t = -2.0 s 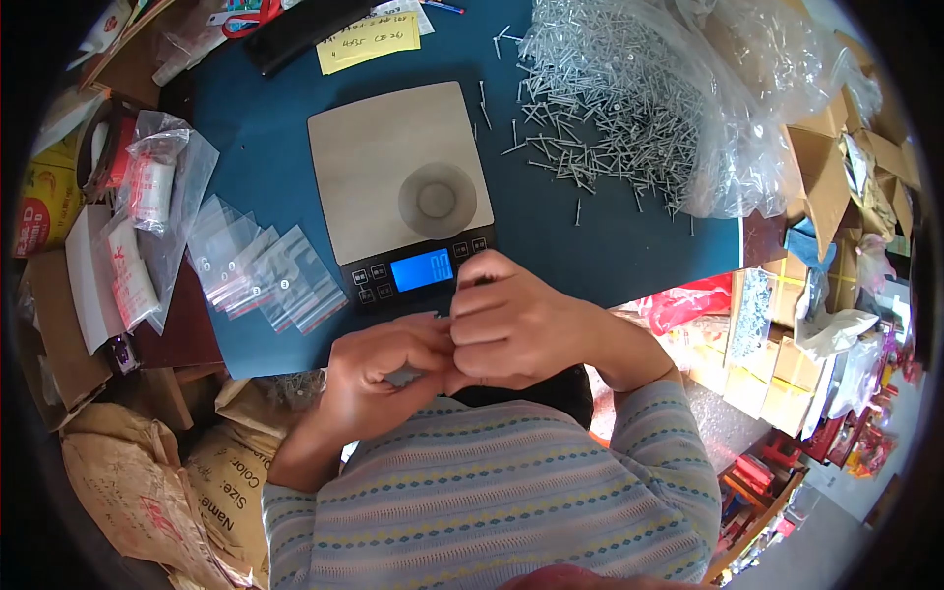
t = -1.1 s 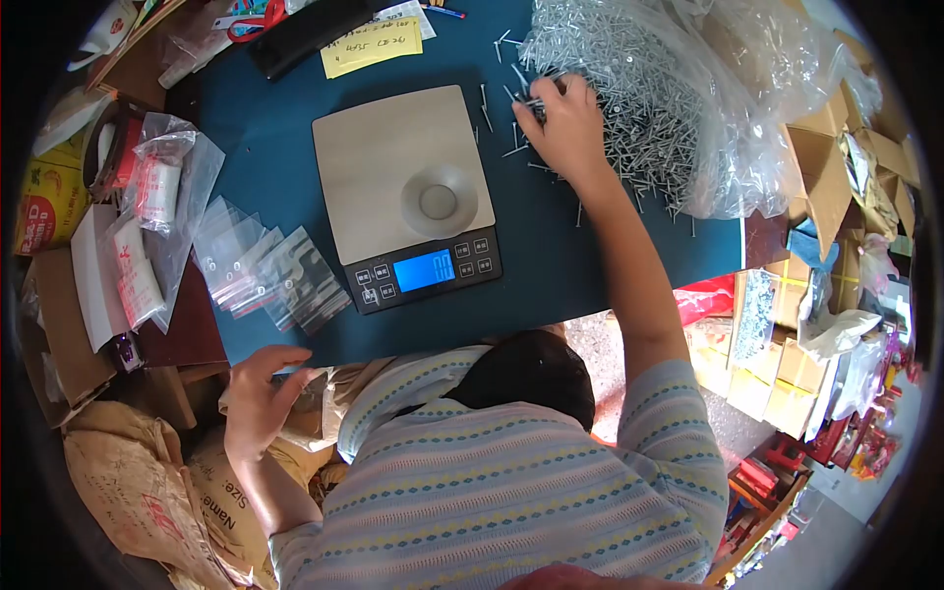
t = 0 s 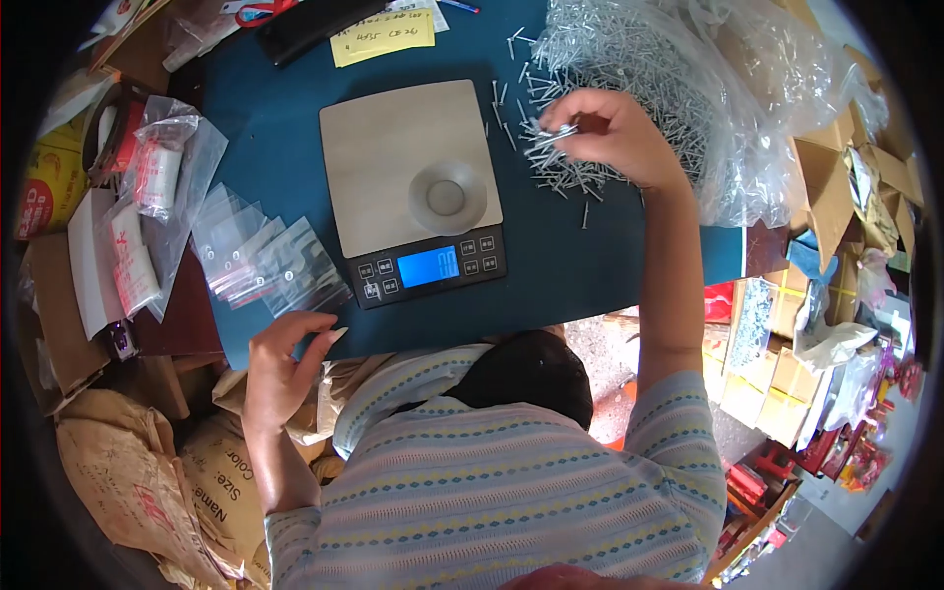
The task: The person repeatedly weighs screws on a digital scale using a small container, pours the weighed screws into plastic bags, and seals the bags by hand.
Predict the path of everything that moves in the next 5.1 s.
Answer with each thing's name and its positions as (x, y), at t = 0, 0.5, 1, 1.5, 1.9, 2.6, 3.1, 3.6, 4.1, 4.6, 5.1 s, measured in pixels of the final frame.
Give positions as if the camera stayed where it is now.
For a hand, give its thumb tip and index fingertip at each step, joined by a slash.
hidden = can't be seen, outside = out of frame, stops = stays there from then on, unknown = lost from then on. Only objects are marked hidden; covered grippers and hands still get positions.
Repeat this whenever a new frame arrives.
small clear plastic cup: (445, 198) (445, 198) (445, 198) (445, 198) (445, 198) (445, 198) (447, 194) (444, 272) (464, 256) (440, 191) (440, 191)
small clear zip bag: (313, 271) (313, 271) (304, 250) (328, 294) (388, 319) (452, 372) (413, 295) (411, 287) (420, 264) (423, 294) (436, 308)
handful of silver screws: (549, 136) (441, 199) (441, 199) (441, 199) (441, 199) (441, 199) (439, 194) (430, 223) (420, 259) (423, 296) (442, 292)
left hand: (329, 336)/(327, 319) (332, 327)/(332, 310) (303, 290)/(301, 275) (324, 319)/(317, 320) (398, 343)/(382, 320) (458, 391)/(426, 395) (420, 334)/(416, 327) (433, 299)/(444, 285) (430, 290)/(435, 281) (409, 313)/(402, 304) (433, 319)/(429, 303)
right hand: (559, 146)/(547, 128) (464, 173)/(455, 166) (563, 159)/(544, 153) (477, 198)/(478, 182) (552, 163)/(562, 144) (476, 361)/(494, 348) (450, 238)/(447, 162) (457, 270)/(416, 265) (489, 257)/(416, 233) (464, 294)/(458, 267) (460, 312)/(472, 303)

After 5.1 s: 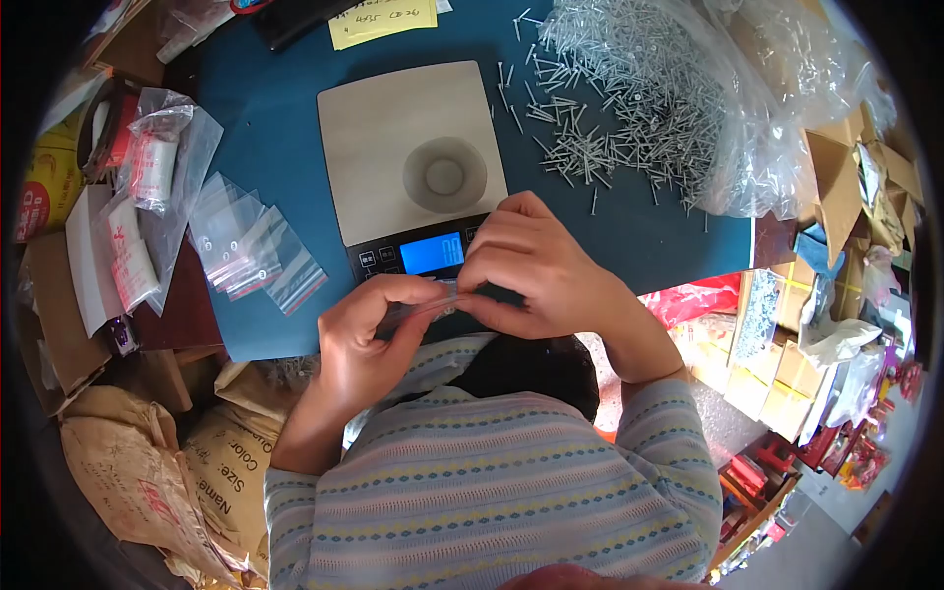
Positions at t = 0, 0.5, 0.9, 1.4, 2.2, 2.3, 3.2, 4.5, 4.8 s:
small clear zip bag: (440, 299) (452, 309) (478, 272) (455, 330) hidden hidden hidden hidden hidden
small clear zip bag: (289, 267) (289, 267) (289, 267) (289, 267) (289, 267) (289, 267) (289, 267) (293, 250) (283, 245)
handful of silver screws: (447, 283) (466, 279) (482, 276) (464, 326) hidden hidden hidden hidden hidden
handful of silver screws: hidden hidden hidden hidden hidden (546, 103) (607, 90) (429, 180) (429, 180)
left hand: (437, 310)/(433, 293) (449, 326)/(447, 317) (398, 328)/(380, 312) (446, 357)/(444, 352) (281, 370)/(275, 361) (281, 359)/(278, 347) (327, 337)/(328, 327) (305, 296)/(305, 268) (298, 288)/(298, 266)
right hand: (466, 302)/(478, 294) (451, 339)/(482, 323) (486, 343)/(527, 320) (479, 380)/(515, 354) (535, 151)/(559, 102) (528, 109)/(545, 64) (614, 58)/(588, 68) (571, 108)/(542, 122) (519, 134)/(503, 136)

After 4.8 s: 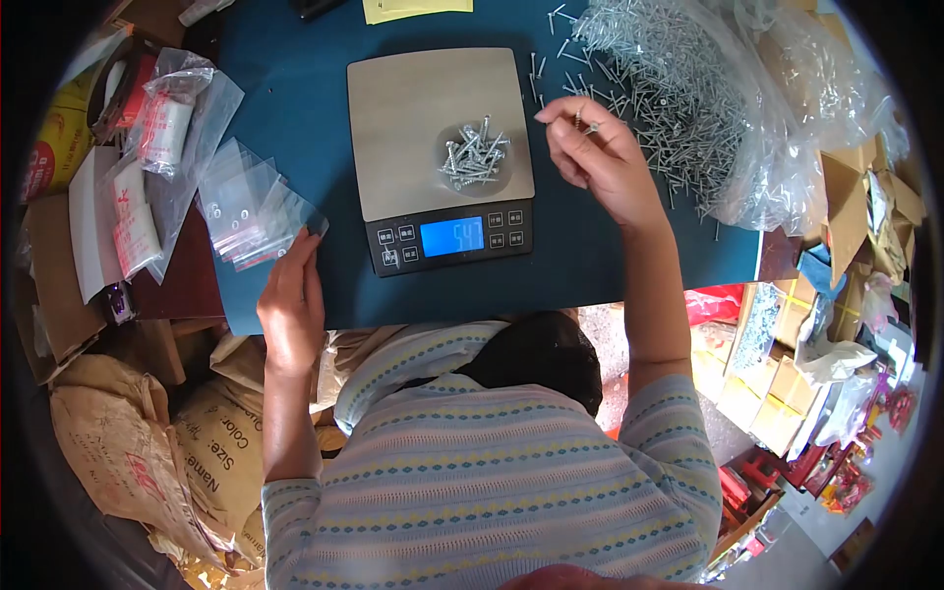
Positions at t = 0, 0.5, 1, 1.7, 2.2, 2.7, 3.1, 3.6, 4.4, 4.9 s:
small clear plastic cup: (474, 158) (474, 158) (474, 158) (474, 158) (474, 158) (468, 163) (473, 232) (484, 150) stops
small clear zip bag: (299, 215) (312, 219) (308, 230) (429, 292) (409, 280) (416, 250) (451, 252) (433, 224) (433, 305) (366, 335)
handful of silver screws: (474, 155) (474, 155) (474, 155) (474, 155) (474, 155) (469, 164) (456, 187) (435, 227) (388, 302) (370, 333)
left hand: (309, 262)/(312, 239) (322, 265)/(323, 250) (272, 262)/(278, 251) (428, 315)/(424, 276) (412, 307)/(389, 322) (418, 292)/(413, 287) (447, 268)/(460, 253) (422, 257)/(424, 250) (452, 319)/(448, 312) (344, 364)/(317, 359)
right hand: (556, 124)/(539, 124) (463, 160)/(478, 134) (617, 89)/(588, 83) (525, 129)/(501, 163) (543, 151)/(551, 170) (473, 220)/(477, 124) (484, 244)/(443, 222) (493, 184)/(497, 111) (460, 336)/(503, 312) (500, 268)/(501, 234)

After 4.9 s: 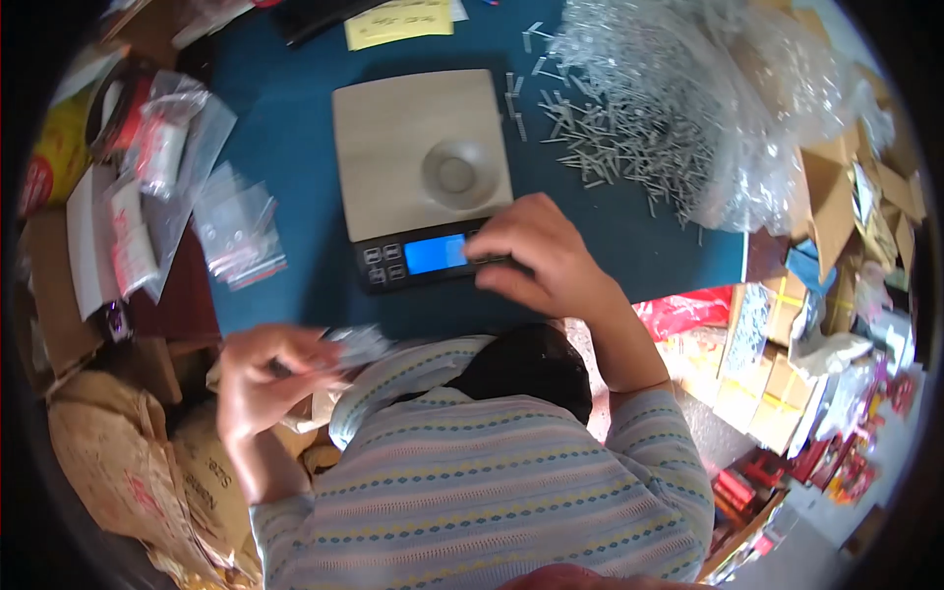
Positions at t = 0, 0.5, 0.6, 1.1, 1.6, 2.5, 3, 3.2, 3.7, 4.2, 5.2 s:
small clear zip bag: hidden hidden hidden hidden hidden (306, 231) (306, 231) (306, 231) (301, 225) (290, 237) (341, 291)
stack of small zip bags: (238, 229) (238, 219) (252, 220) (258, 222) (262, 222) (256, 218) (240, 221) stops
handful of silver screws: hidden hidden hidden hidden (633, 162) (630, 141) (509, 136) (456, 170) stops
left hand: (335, 378)/(309, 373) (261, 267)/(245, 226) (296, 262)/(281, 219) (306, 266)/(287, 231) (325, 276)/(305, 248) (319, 294)/(317, 264) (326, 297)/(322, 268) (324, 302)/(323, 274) (301, 273)/(303, 253) (280, 271)/(288, 252) (299, 302)/(314, 277)
right hand: (480, 281)/(479, 250) (655, 158)/(686, 149) (645, 153)/(680, 142) (616, 157)/(645, 137) (619, 167)/(628, 145) (620, 149)/(624, 131) (516, 164)/(499, 138) (461, 182)/(440, 163) (602, 173)/(611, 140) (602, 147)/(605, 135) (543, 149)/(544, 140)

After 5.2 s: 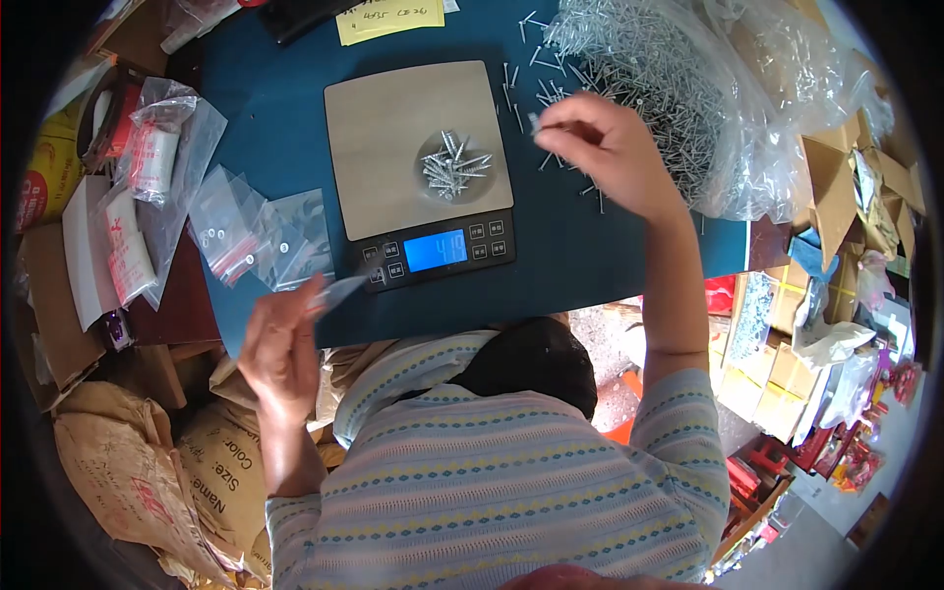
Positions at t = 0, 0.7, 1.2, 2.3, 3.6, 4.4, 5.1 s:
small clear plastic cup: (451, 167) (451, 167) (451, 167) (468, 261) (462, 163) stops
small clear zip bag: (339, 292) (444, 306) (462, 358) (443, 278) (467, 312) hidden hidden
handful of silver screws: (453, 165) (453, 165) (453, 165) (464, 272) hidden hidden hidden
left hand: (297, 305)/(312, 279) (404, 325)/(416, 306) (470, 394)/(452, 379) (435, 304)/(454, 289) (463, 336)/(462, 324) (310, 358)/(299, 340) (321, 335)/(317, 322)
right hand: (542, 140)/(543, 131) (436, 236)/(434, 212) (477, 367)/(495, 354) (483, 279)/(435, 256) (464, 347)/(499, 324) (574, 150)/(606, 96) (651, 68)/(626, 68)

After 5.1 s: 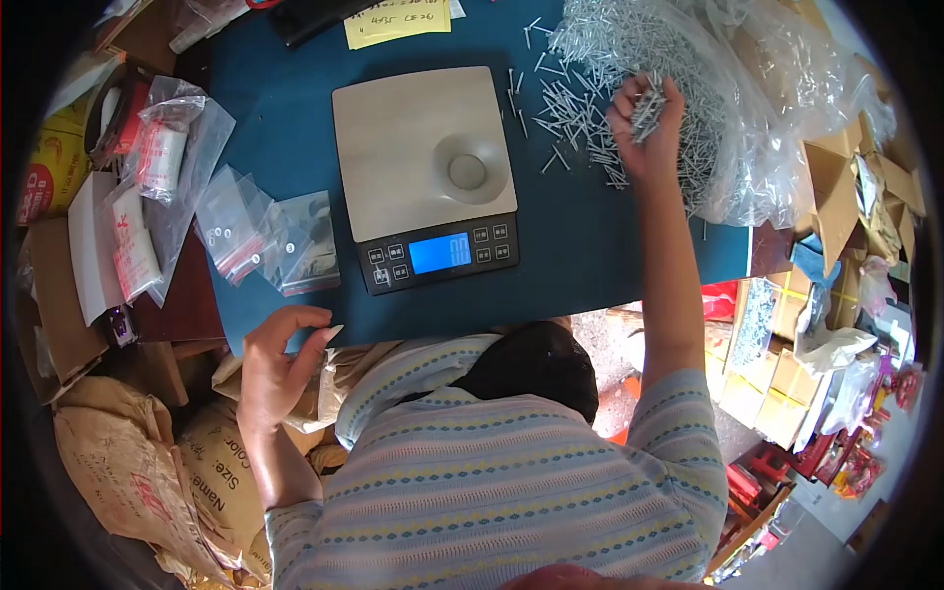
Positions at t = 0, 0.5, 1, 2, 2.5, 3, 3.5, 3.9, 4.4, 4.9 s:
small clear plastic cup: (468, 170) (468, 170) (468, 170) (468, 170) (468, 170) (468, 170) (468, 170) (468, 170) (472, 169) (452, 251)
small clear zip bag: (307, 243) (307, 243) (303, 237) (326, 334) (348, 324) (377, 318) (442, 368) (482, 390) (447, 294) (431, 274)
handful of silver screws: (646, 111) (506, 139) (466, 168) (466, 168) (466, 168) (466, 168) (466, 168) (466, 168) (467, 169) hidden
left hand: (325, 334)/(321, 321) (328, 326)/(324, 313) (299, 283)/(303, 267) (341, 314)/(318, 318) (360, 317)/(338, 312) (388, 331)/(367, 304) (461, 389)/(442, 363) (470, 411)/(454, 395) (437, 342)/(431, 332) (440, 283)/(446, 273)
right hand: (654, 75)/(629, 75) (519, 84)/(494, 109) (612, 85)/(592, 98) (529, 176)/(524, 147) (523, 150)/(532, 143) (499, 161)/(515, 150) (462, 357)/(466, 348) (489, 377)/(500, 370) (460, 214)/(477, 128) (467, 264)/(420, 240)

